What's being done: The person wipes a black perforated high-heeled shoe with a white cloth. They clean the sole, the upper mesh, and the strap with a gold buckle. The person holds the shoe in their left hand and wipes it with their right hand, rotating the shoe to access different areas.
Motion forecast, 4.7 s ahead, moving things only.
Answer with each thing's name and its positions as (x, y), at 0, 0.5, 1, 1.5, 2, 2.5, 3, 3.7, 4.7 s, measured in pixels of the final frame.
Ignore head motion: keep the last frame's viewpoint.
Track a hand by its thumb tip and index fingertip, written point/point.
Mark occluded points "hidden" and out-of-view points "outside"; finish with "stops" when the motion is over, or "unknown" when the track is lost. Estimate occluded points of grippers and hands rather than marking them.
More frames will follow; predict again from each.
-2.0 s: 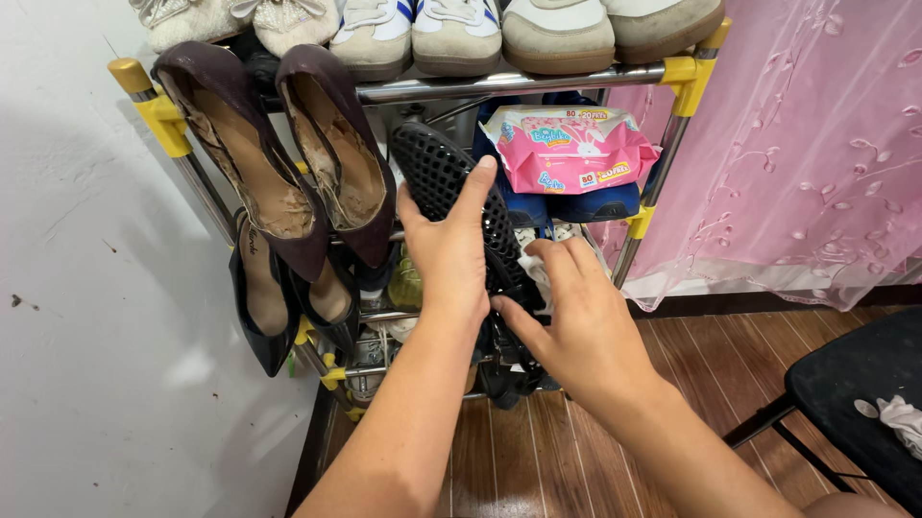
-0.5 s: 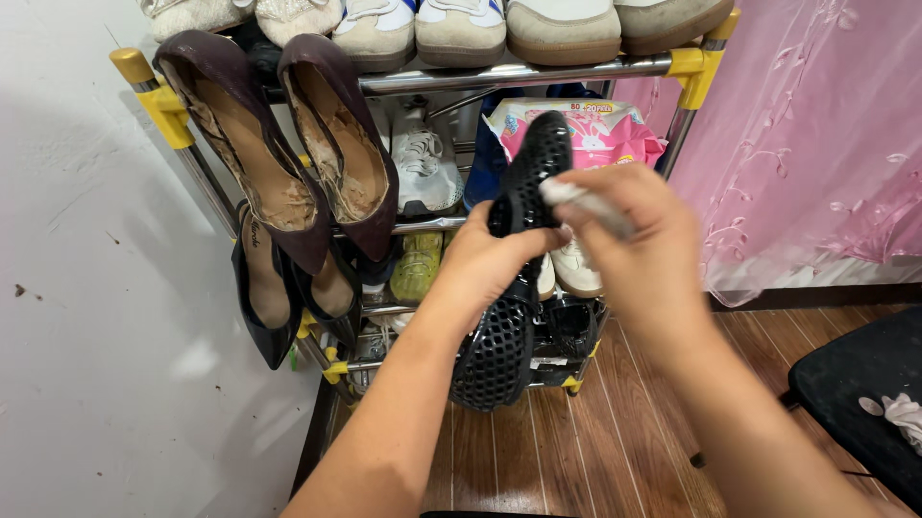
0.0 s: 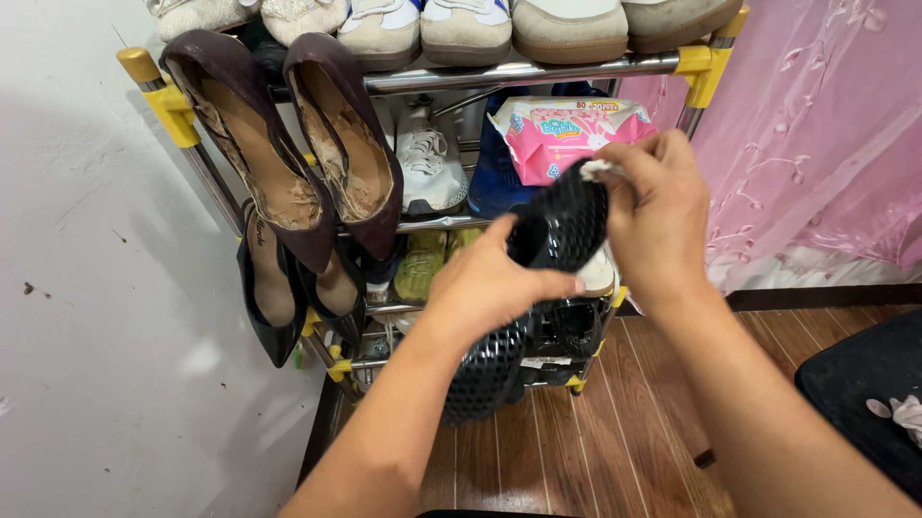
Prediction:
black perforated shoe: (524, 288) (511, 300) (516, 311) (513, 308) (516, 303) (513, 308) (525, 304) (530, 308) (520, 293)
white wiping cloth: (596, 171) (582, 193) (594, 195) (577, 224) (579, 210) (563, 248) (589, 207) (611, 190) (570, 245)
left hand: (577, 294)/(520, 225) (559, 283)/(544, 266) (570, 298)/(557, 272) (564, 289)/(558, 274) (561, 283)/(549, 282) (562, 298)/(553, 276) (577, 293)/(554, 276) (591, 298)/(535, 262) (561, 266)/(509, 240)
right hand: (611, 176)/(605, 153) (577, 254)/(557, 220) (618, 202)/(604, 185) (597, 266)/(570, 235) (598, 250)/(578, 234) (586, 273)/(567, 254) (605, 222)/(594, 207) (610, 202)/(617, 185) (560, 249)/(568, 237)

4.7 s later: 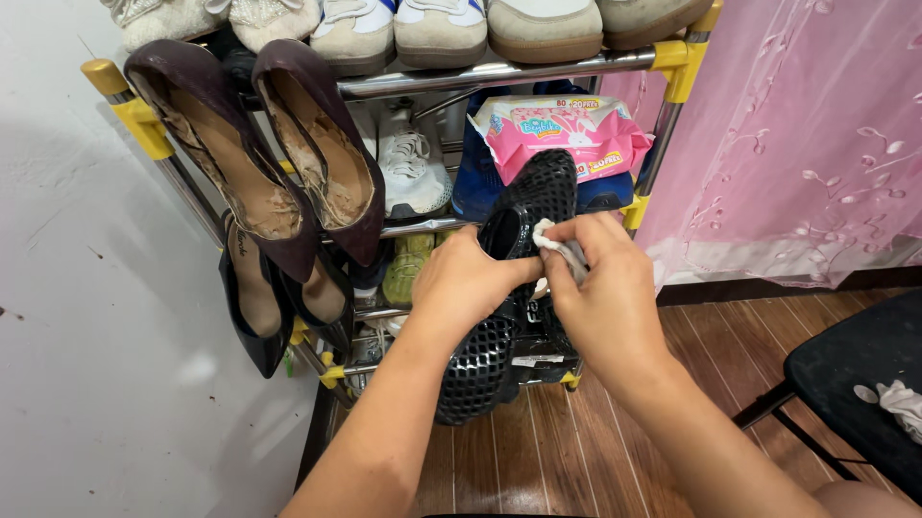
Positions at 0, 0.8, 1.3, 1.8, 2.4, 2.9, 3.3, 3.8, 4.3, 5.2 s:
black perforated shoe: (509, 294) (510, 299) (521, 316) (510, 299) (521, 307) (510, 302) (519, 309) (514, 297) (521, 312) (522, 309)
white wiping cloth: (556, 245) (556, 237) (597, 188) (554, 248) (590, 193) (562, 232) (591, 189) (567, 230) (599, 180) (606, 175)
left hand: (548, 266)/(497, 241) (548, 277)/(509, 269) (578, 307)/(525, 272) (546, 278)/(504, 260) (571, 304)/(515, 266) (557, 287)/(502, 253) (576, 306)/(503, 261) (557, 281)/(498, 250) (577, 305)/(513, 256) (579, 299)/(526, 248)
right hand: (546, 250)/(554, 237) (554, 250)/(554, 233) (601, 189)/(604, 175) (551, 256)/(550, 238) (594, 195)/(597, 180) (564, 239)/(564, 219) (598, 192)/(601, 175) (571, 237)/(570, 215) (606, 183)/(611, 168) (613, 182)/(619, 161)

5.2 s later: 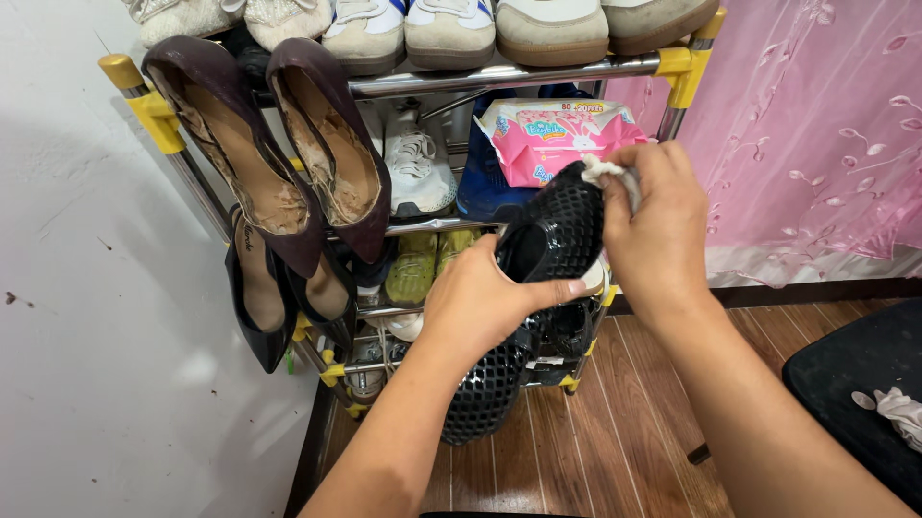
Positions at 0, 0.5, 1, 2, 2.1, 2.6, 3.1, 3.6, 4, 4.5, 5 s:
white wiping cloth: (605, 173) (571, 221) (595, 173) (589, 174) (586, 178) (569, 223) (599, 173) (559, 223) (578, 184) (562, 204) (589, 180)
left hand: (578, 296)/(525, 246) (557, 275)/(507, 250) (573, 295)/(521, 256) (568, 297)/(520, 265) (565, 292)/(507, 257) (559, 281)/(512, 257) (574, 301)/(516, 260) (553, 274)/(500, 251) (561, 290)/(504, 254) (553, 280)/(502, 254) (570, 298)/(520, 263)
right hand: (612, 180)/(618, 159) (570, 227)/(574, 211) (599, 178)/(607, 160) (595, 179)/(600, 161) (592, 185)/(596, 168) (572, 227)/(572, 210) (603, 178)/(608, 165) (564, 232)/(566, 212) (587, 186)/(590, 170) (565, 214)/(568, 194) (598, 184)/(600, 171)

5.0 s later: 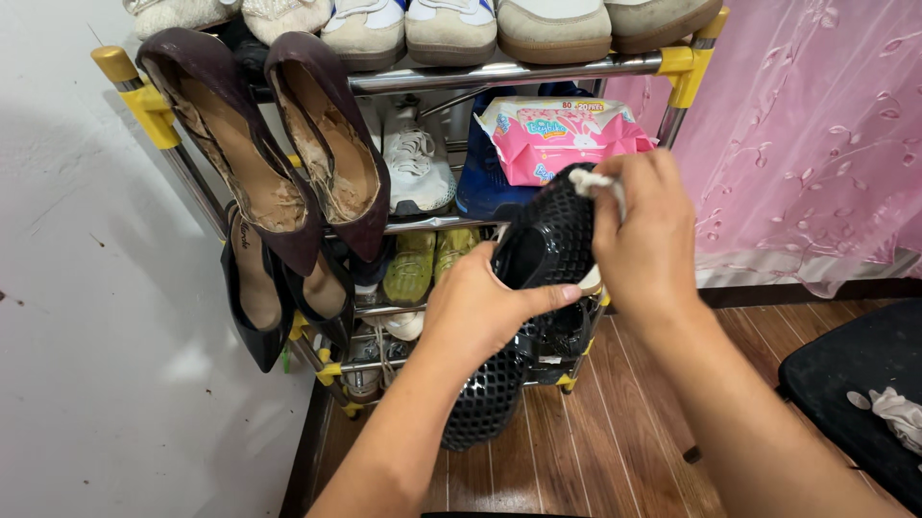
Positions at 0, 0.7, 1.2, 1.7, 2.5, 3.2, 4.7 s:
black perforated shoe: (520, 312) (514, 298) (522, 313) (511, 291) (519, 314) (520, 315) (514, 301)
white wiping cloth: (594, 183) (563, 242) (600, 172) (558, 235) (588, 186) (594, 179) (575, 195)
left hand: (574, 300)/(523, 264) (556, 272)/(508, 261) (581, 300)/(531, 259) (552, 265)/(502, 248) (569, 292)/(518, 271) (573, 296)/(527, 267) (558, 273)/(513, 262)
right hand: (603, 187)/(605, 173) (564, 250)/(566, 231) (610, 176)/(614, 158) (557, 244)/(561, 224) (593, 197)/(594, 180) (606, 183)/(609, 168) (579, 210)/(583, 190)

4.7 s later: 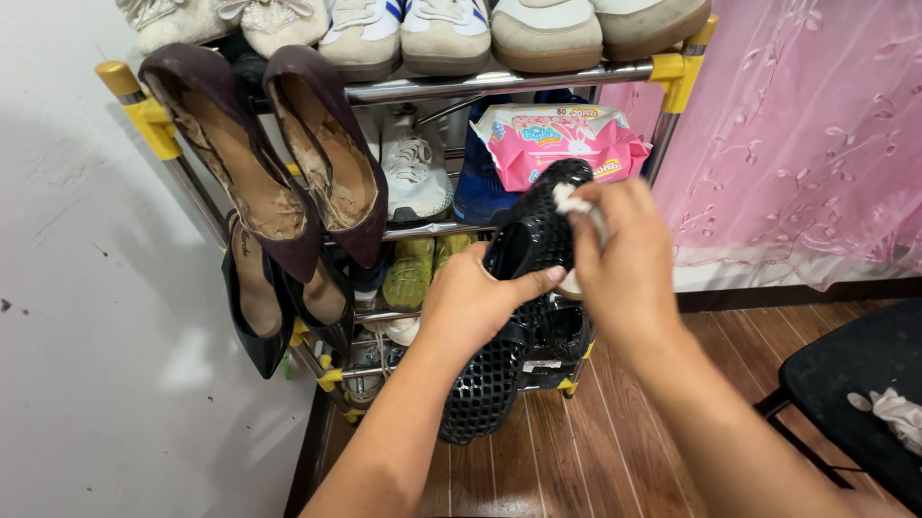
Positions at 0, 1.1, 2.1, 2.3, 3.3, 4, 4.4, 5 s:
black perforated shoe: (514, 307) (486, 317) (496, 320) (497, 321) (506, 314) (519, 324) (507, 306) (521, 329)
white wiping cloth: (573, 203) (515, 262) (547, 231) (539, 257) (553, 241) (598, 174) (545, 244) (602, 176)
left hand: (557, 279)/(513, 268) (518, 281)/(515, 290) (536, 293)/(520, 298) (535, 294)/(518, 294) (545, 290)/(522, 287) (564, 301)/(531, 278) (542, 273)/(512, 277) (568, 300)/(535, 285)
right hand: (578, 217)/(582, 198) (527, 283)/(519, 261) (558, 249)/(555, 227) (544, 271)/(542, 249) (562, 245)/(559, 226) (610, 175)/(611, 157) (550, 259)/(548, 237) (613, 176)/(616, 160)

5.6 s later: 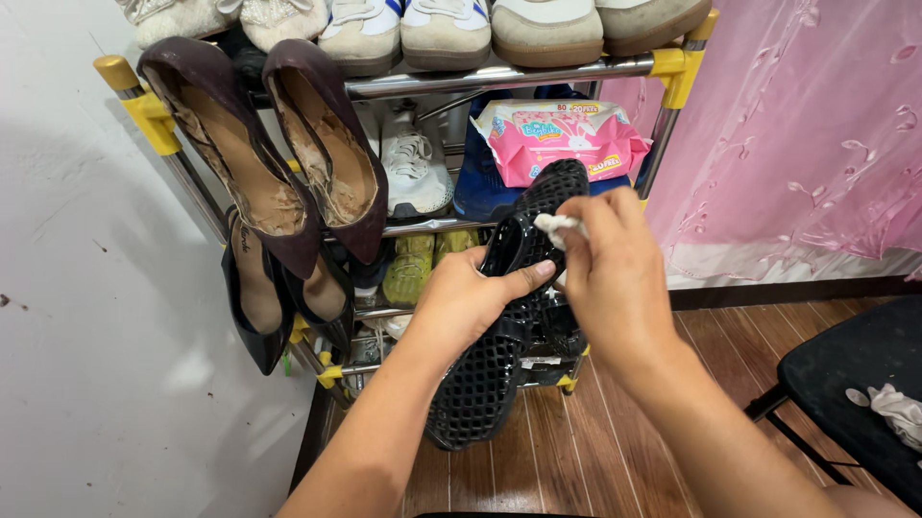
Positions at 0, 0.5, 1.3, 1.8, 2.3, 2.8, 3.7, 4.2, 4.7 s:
black perforated shoe: (509, 307) (518, 326) (511, 309) (511, 319) (514, 316) (514, 318) (519, 328) (507, 305) (517, 329)
white wiping cloth: (558, 226) (590, 177) (571, 206) (583, 188) (578, 203) (585, 190) (598, 176) (552, 228) (590, 172)
left hand: (549, 273)/(525, 278) (562, 295)/(535, 289) (552, 274)/(530, 270) (553, 283)/(519, 286) (559, 280)/(537, 283) (555, 281)/(522, 286) (562, 291)/(535, 289) (543, 264)/(529, 278) (563, 292)/(538, 290)
right hand: (571, 231)/(566, 211) (603, 181)/(604, 163) (590, 216)/(584, 194) (591, 202)/(592, 180) (599, 213)/(596, 190) (592, 203)/(595, 185) (609, 180)/(613, 161) (568, 236)/(564, 214) (601, 171)/(603, 155)

